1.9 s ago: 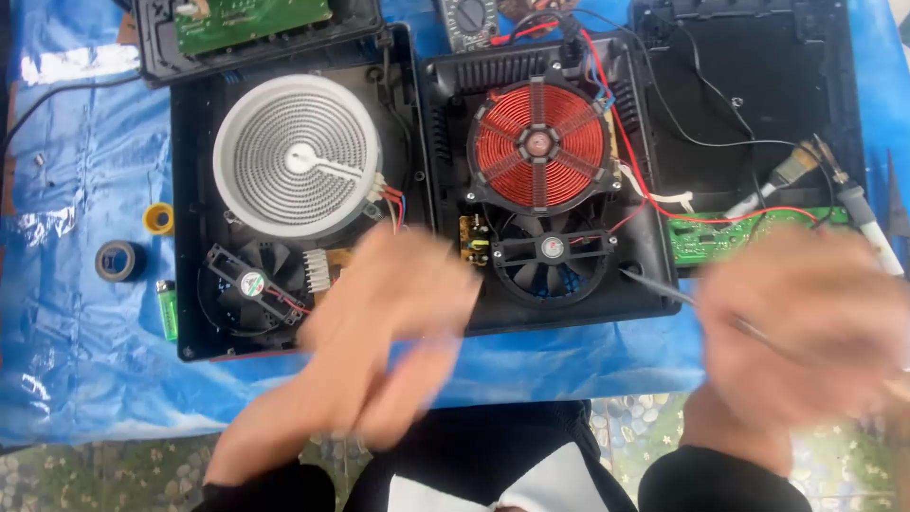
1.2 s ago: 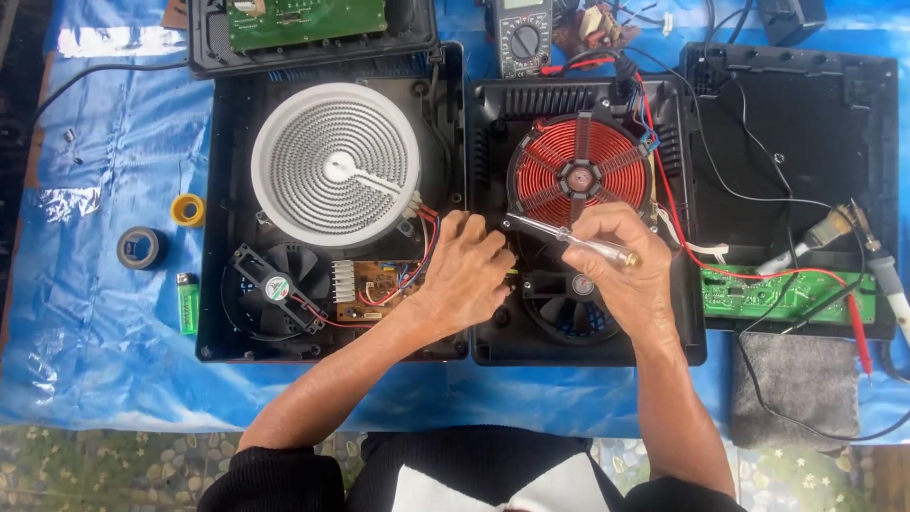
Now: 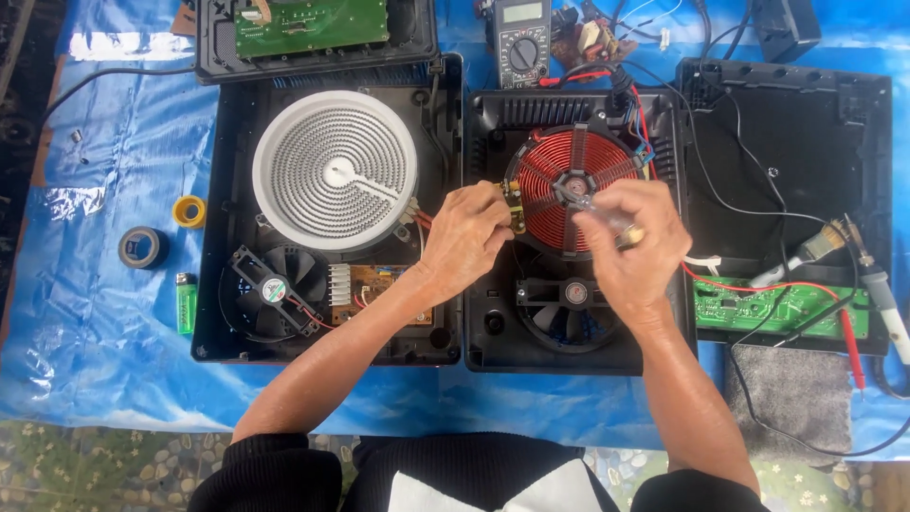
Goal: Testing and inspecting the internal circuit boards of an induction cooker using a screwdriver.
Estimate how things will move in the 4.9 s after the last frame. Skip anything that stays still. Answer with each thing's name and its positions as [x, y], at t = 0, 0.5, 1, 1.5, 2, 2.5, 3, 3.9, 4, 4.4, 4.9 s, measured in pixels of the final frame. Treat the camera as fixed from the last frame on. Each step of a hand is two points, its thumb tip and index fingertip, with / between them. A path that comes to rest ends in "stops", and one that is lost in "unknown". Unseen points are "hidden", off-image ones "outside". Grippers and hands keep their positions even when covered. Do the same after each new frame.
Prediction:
clear-handled tester screwdriver: [604, 220] [571, 195] [571, 192] [582, 204] [575, 208] [573, 211] [580, 199] [589, 184] [590, 186] [599, 184] [594, 192]
left hand: [515, 230]/[501, 228] [513, 233]/[501, 226] [513, 240]/[509, 173] [524, 243]/[524, 173] [521, 244]/[519, 175] [519, 249]/[521, 176] [519, 251]/[520, 182] stops
right hand: [578, 204]/[602, 197] [547, 192]/[566, 185] [554, 184]/[571, 183] [557, 197]/[576, 194] [556, 202]/[573, 201] [548, 206]/[568, 202] [575, 184]/[584, 191] [616, 176]/[642, 153] [615, 175]/[639, 157] [630, 172]/[646, 152] [621, 184]/[643, 165]

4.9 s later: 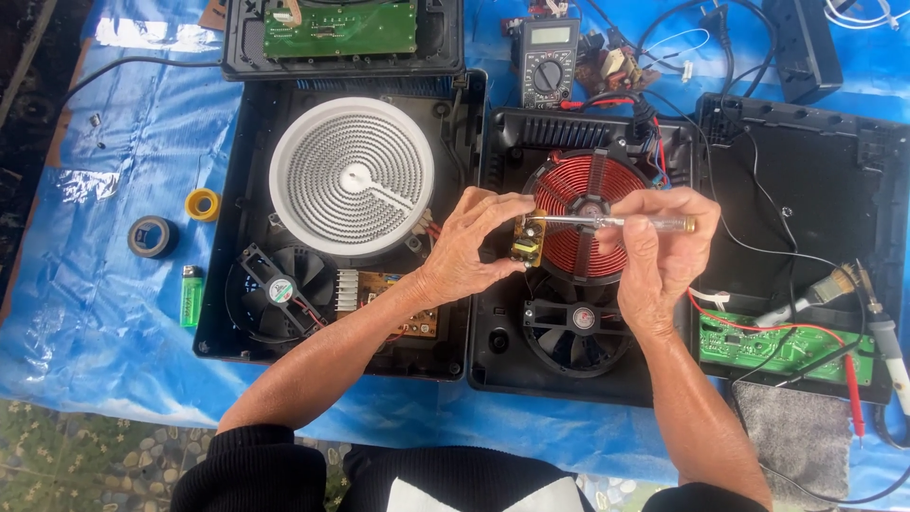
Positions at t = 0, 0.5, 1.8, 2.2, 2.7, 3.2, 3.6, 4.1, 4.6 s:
clear-handled tester screwdriver: [611, 222] [617, 229] [612, 264] [651, 227] [649, 223] [593, 242] [553, 251] [538, 256] [541, 249]
small circuit board with yellow transformer: [528, 239] [527, 239] [525, 230] [509, 284] [514, 300] [511, 297] stops
left hand: [530, 266]/[533, 207] [533, 267]/[533, 206] [535, 264]/[519, 193] [499, 314]/[510, 256] [498, 323]/[508, 265] [505, 336]/[516, 279] [500, 328]/[492, 273] [505, 325]/[492, 287] [502, 322]/[488, 294]
right hand: [640, 217]/[662, 199] [636, 224]/[659, 213] [611, 272]/[640, 272] [674, 226]/[688, 230] [676, 214]/[690, 221] [597, 233]/[617, 237] [540, 251]/[561, 244] [527, 255]/[542, 245] [541, 241]/[557, 228]

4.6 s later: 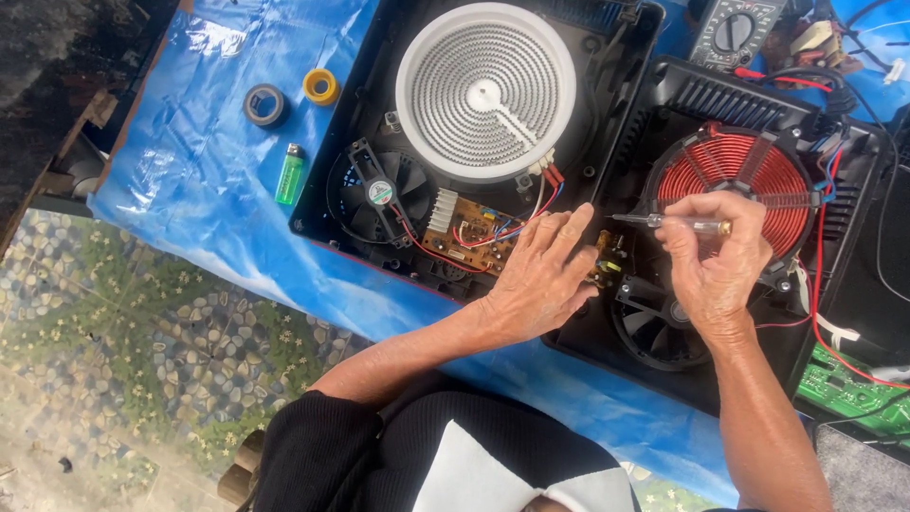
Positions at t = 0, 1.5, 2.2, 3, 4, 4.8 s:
clear-handled tester screwdriver: [668, 222] [675, 226] [677, 225] [676, 225] [678, 222] [501, 246]
left hand: [589, 288]/[588, 255] [590, 283]/[582, 261] [592, 279]/[592, 252] [353, 181]/[350, 151] [349, 161]/[367, 147] [397, 241]/[399, 236]
right hand: [672, 214]/[699, 204] [670, 215]/[710, 207] [678, 215]/[715, 204] [682, 219]/[720, 203] [682, 217]/[720, 201] [497, 248]/[504, 221]

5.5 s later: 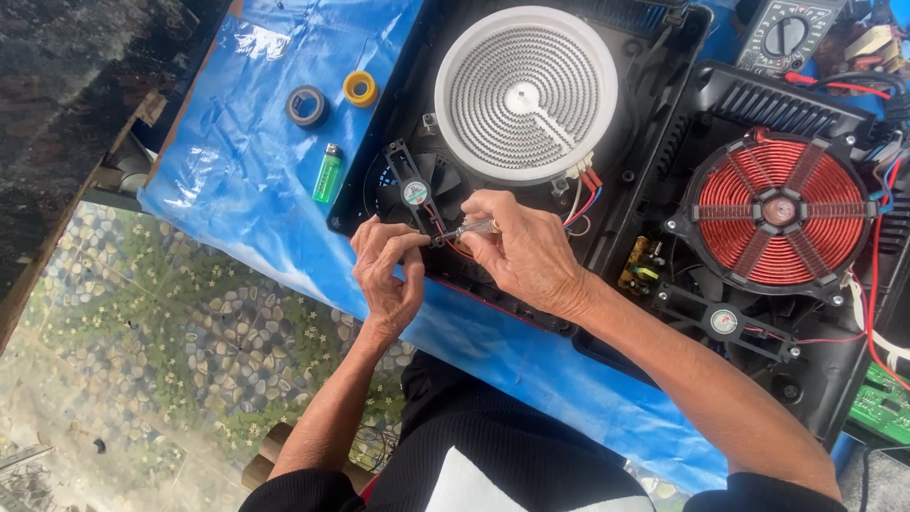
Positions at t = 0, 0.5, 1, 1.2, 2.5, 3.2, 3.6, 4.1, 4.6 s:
clear-handled tester screwdriver: [469, 230] [447, 241] [449, 261] [523, 282] [739, 349] [740, 354] [737, 332] [722, 313] hidden
left hand: [412, 246]/[430, 244] [431, 243]/[440, 236] [451, 255]/[436, 260] [528, 274]/[513, 266] [650, 298]/[658, 292] [656, 299]/[656, 293] [664, 296]/[654, 296] [668, 298]/[657, 299] [668, 293]/[652, 292]
right hand: [464, 237]/[471, 207] [439, 249]/[432, 220] [445, 263]/[443, 242] [514, 281]/[509, 261] [734, 343]/[768, 347] [729, 345]/[760, 345] [716, 313]/[743, 310] [700, 306]/[719, 288] [774, 268]/[723, 260]

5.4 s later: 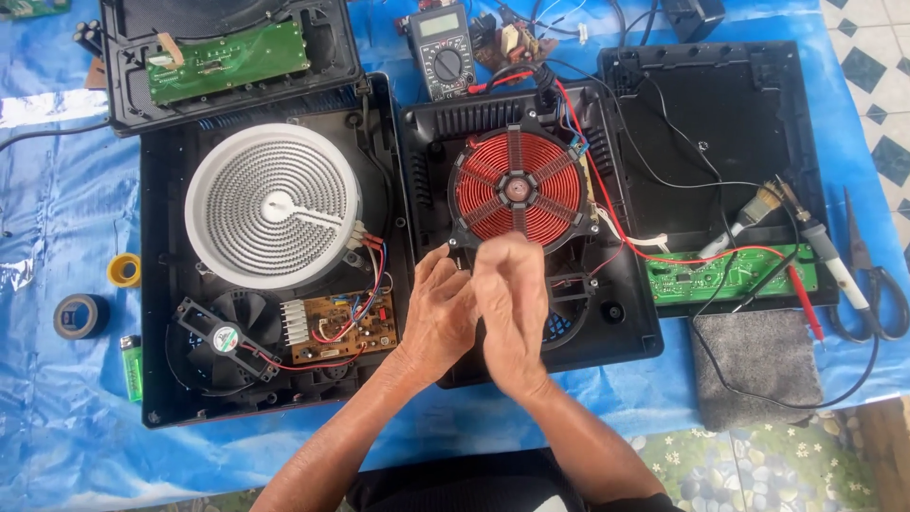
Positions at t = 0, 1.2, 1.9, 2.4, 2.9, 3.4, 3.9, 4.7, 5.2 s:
clear-handled tester screwdriver: hidden [502, 280] [499, 283] [498, 287] [494, 285] [505, 281] [490, 311] [503, 317] [511, 310]
right hand: [502, 267]/[483, 251] [474, 284]/[486, 263] [477, 291]/[498, 268] [475, 292]/[481, 263] [465, 283]/[477, 262] [481, 280]/[489, 251] [460, 313]/[469, 293] [492, 350]/[500, 330] [508, 316]/[506, 289]

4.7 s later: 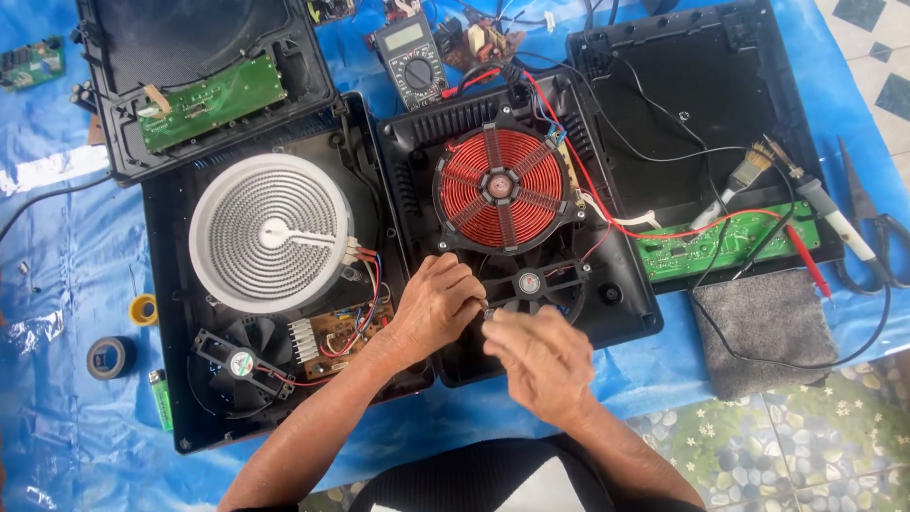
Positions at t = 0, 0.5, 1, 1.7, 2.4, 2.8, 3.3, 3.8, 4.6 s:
clear-handled tester screwdriver: [491, 313] [496, 305] [505, 296] [517, 286] [479, 321] [505, 285] [505, 294] [504, 298] [481, 302]
left hand: [472, 290]/[472, 298] [477, 288]/[460, 299] [468, 285]/[467, 300] [485, 300]/[473, 295] [481, 290]/[481, 298] [487, 297]/[480, 297] [459, 294]/[473, 300] [462, 302]/[472, 303] [490, 296]/[479, 298]
right hand: [484, 345]/[488, 325] [493, 311]/[489, 286] [469, 297]/[466, 281] [518, 277]/[552, 245] [459, 330]/[468, 304] [489, 273]/[504, 268] [499, 287]/[522, 273] [492, 296]/[517, 282] [477, 302]/[463, 283]

